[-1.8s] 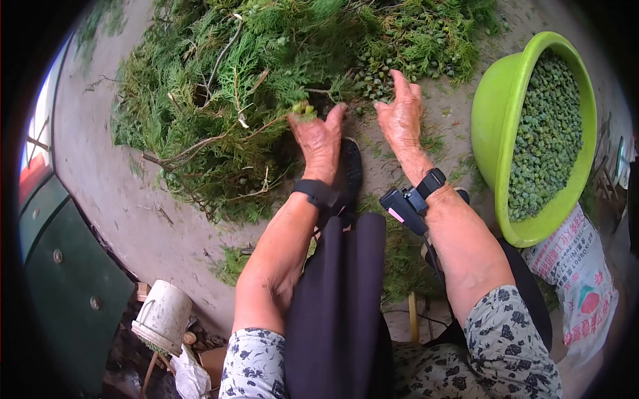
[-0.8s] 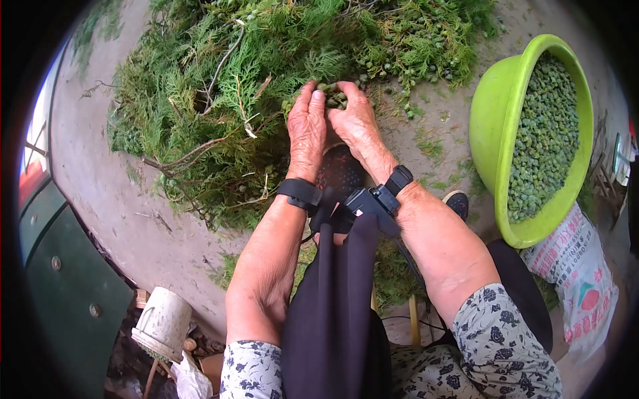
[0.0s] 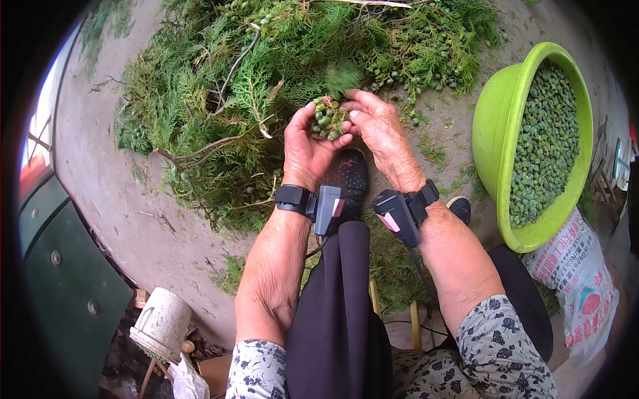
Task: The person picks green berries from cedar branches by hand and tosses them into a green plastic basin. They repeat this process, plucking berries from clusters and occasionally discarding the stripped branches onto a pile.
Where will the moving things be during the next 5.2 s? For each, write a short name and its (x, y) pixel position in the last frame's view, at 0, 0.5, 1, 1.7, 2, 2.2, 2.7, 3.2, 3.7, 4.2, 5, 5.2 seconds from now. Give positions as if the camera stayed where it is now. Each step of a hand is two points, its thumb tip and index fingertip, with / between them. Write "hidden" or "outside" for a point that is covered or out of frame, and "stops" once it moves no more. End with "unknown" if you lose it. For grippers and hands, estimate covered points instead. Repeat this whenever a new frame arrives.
handful of green cedar berries with sprigs: (329, 119) (318, 123) (324, 127) hidden hidden outside outside outside outside outside stops
left hand: (309, 104)/(329, 101) (300, 104)/(314, 105) (300, 103)/(325, 102) unknown
right hand: (354, 113)/(346, 101) (336, 121)/(324, 108) (354, 117)/(345, 110) unknown

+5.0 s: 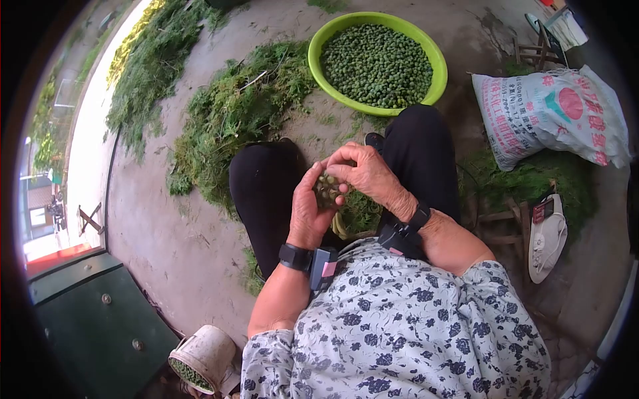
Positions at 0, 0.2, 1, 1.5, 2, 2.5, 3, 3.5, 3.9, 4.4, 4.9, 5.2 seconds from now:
small handful of cleaned green berries: hidden hidden (351, 152) (352, 166) (353, 162) (354, 159) (352, 163) (349, 167) (354, 163) (355, 165) (356, 166) (361, 163)
left hand: (320, 163)/(333, 163) (319, 161)/(336, 158) (302, 160)/(319, 155) (312, 159)/(328, 156) (308, 158)/(331, 157) (309, 158)/(334, 160) (307, 156)/(330, 162) (301, 156)/(332, 156) (298, 155)/(333, 152) (313, 155)/(345, 156) (305, 154)/(335, 151) (300, 157)/(325, 151)
right hand: (331, 170)/(330, 167) (332, 170)/(330, 167) (356, 138)/(339, 139) (334, 169)/(329, 161) (353, 142)/(346, 138) (338, 163)/(334, 160) (328, 177)/(321, 170) (333, 173)/(324, 168) (350, 143)/(344, 146) (337, 166)/(330, 165) (349, 151)/(341, 150) (352, 147)/(345, 145)

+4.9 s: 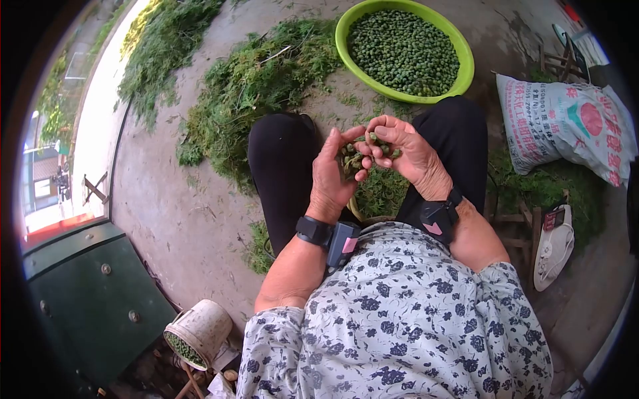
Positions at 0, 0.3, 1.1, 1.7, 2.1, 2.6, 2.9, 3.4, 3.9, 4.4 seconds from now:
handful of green cedar berries with sprigs: (350, 160) (346, 158) (348, 157) (343, 155) (342, 153) (341, 153) (339, 153) (339, 152) (341, 153) (350, 157)
small handful of cleaned green berries: (384, 147) (390, 144) (384, 140) (372, 151) (391, 150) (384, 139) (383, 144) (382, 146) (383, 142) (388, 146)
left hand: (331, 129)/(362, 129) (326, 131)/(352, 129) (326, 132)/(351, 126) (322, 133)/(346, 124) (319, 133)/(343, 122) (318, 133)/(343, 122) (313, 133)/(341, 121) (315, 134)/(340, 121) (319, 132)/(338, 125) (340, 131)/(353, 130)
right hand: (379, 130)/(370, 128) (383, 126)/(376, 123) (370, 138)/(365, 131) (358, 156)/(354, 144) (378, 134)/(372, 128) (368, 145)/(367, 140) (365, 150)/(363, 141) (365, 155)/(362, 151) (365, 143)/(364, 144) (384, 127)/(375, 125)

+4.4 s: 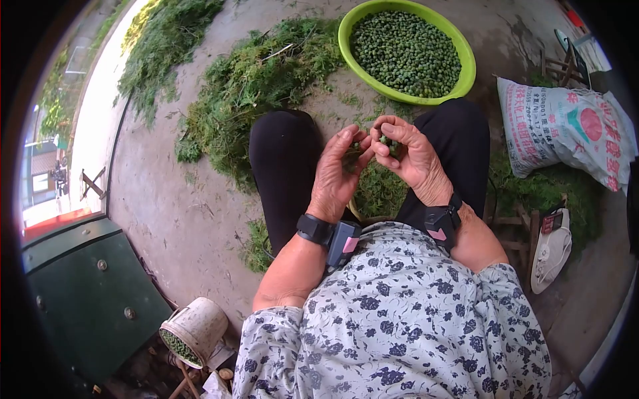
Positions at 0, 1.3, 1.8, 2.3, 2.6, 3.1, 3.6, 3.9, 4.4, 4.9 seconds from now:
handful of green cedar berries with sprigs: (351, 156) (350, 154) (347, 151) (347, 151) (349, 152) (353, 154) (358, 157) (353, 157) (350, 157) (330, 153)
small handful of cleaned green berries: (390, 146) (378, 145) (399, 132) (397, 135) (396, 136) (393, 139) (399, 140) (402, 141) (451, 53) hidden
left hand: (343, 129)/(355, 129) (323, 129)/(356, 125) (319, 129)/(351, 120) (319, 129)/(350, 119) (322, 129)/(353, 121) (327, 128)/(358, 124) (334, 130)/(355, 132) (337, 132)/(359, 131) (334, 133)/(353, 135) (309, 134)/(329, 131)
right hand: (387, 127)/(378, 125) (364, 146)/(360, 137) (383, 129)/(383, 125) (375, 137)/(372, 125) (366, 143)/(361, 132) (388, 123)/(383, 117) (369, 140)/(360, 133) (395, 121)/(391, 119) (469, 33)/(453, 38) (474, 37)/(465, 35)

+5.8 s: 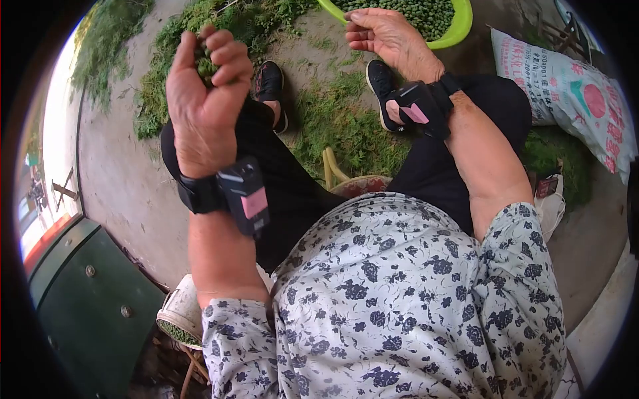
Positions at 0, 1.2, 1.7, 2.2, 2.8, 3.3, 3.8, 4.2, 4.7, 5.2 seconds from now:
handful of green cedar berries with sprigs: (207, 62) (138, 40) (138, 45) (147, 24) (162, 25) (253, 62) (284, 153) (299, 145) (311, 135) (312, 139)
left hand: (189, 33)/(203, 35) (142, 8)/(136, 12) (142, 9)/(135, 14) outside (147, 7)/(161, 1) (216, 45)/(240, 36) (242, 123)/(277, 106) (256, 123)/(294, 98) (269, 110)/(311, 86) (270, 111)/(314, 88)
right hand: (352, 12)/(347, 17) (350, 154)/(346, 150) (351, 119)/(351, 112) (349, 109)/(347, 104) (401, 3)/outside (298, 54)/(294, 42) (315, 155)/(298, 137) (334, 120)/(319, 104) (368, 97)/(355, 77) (359, 106)/(354, 102)

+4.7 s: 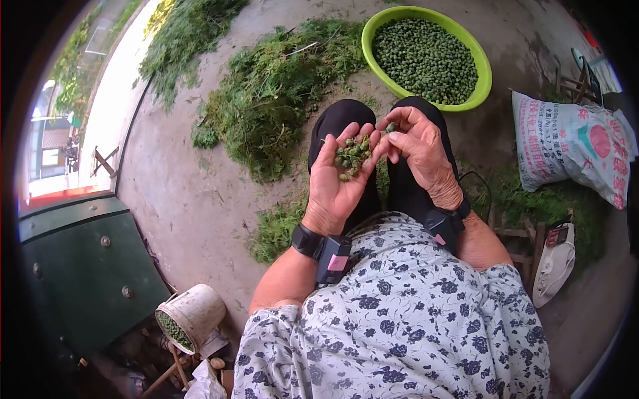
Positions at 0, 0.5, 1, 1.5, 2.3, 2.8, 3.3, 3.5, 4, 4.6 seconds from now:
handful of green cedar berries with sprigs: (352, 157) (353, 159) (364, 171) (352, 156) (355, 156) (363, 157) (357, 157) (357, 157) (358, 159) (361, 168)
small handful of cleaned green berries: (392, 129) (398, 131) (404, 133) (410, 135) (399, 147) (403, 139) (394, 154) (406, 155) (391, 151) hidden
left hand: (329, 135)/(357, 125) (329, 135)/(359, 126) (345, 140)/(366, 145) (327, 135)/(358, 123) (330, 133)/(362, 124) (336, 135)/(368, 129) (330, 135)/(361, 124) (330, 133)/(362, 124) (333, 134)/(364, 125) (338, 135)/(370, 130)
right hand: (391, 134)/(384, 121) (384, 137)/(382, 135) (372, 152)/(367, 147) (412, 122)/(406, 121) (399, 134)/(394, 130) (383, 137)/(383, 135) (376, 155)/(375, 146) (393, 137)/(386, 136) (375, 149)/(370, 142) (364, 154)/(356, 144)

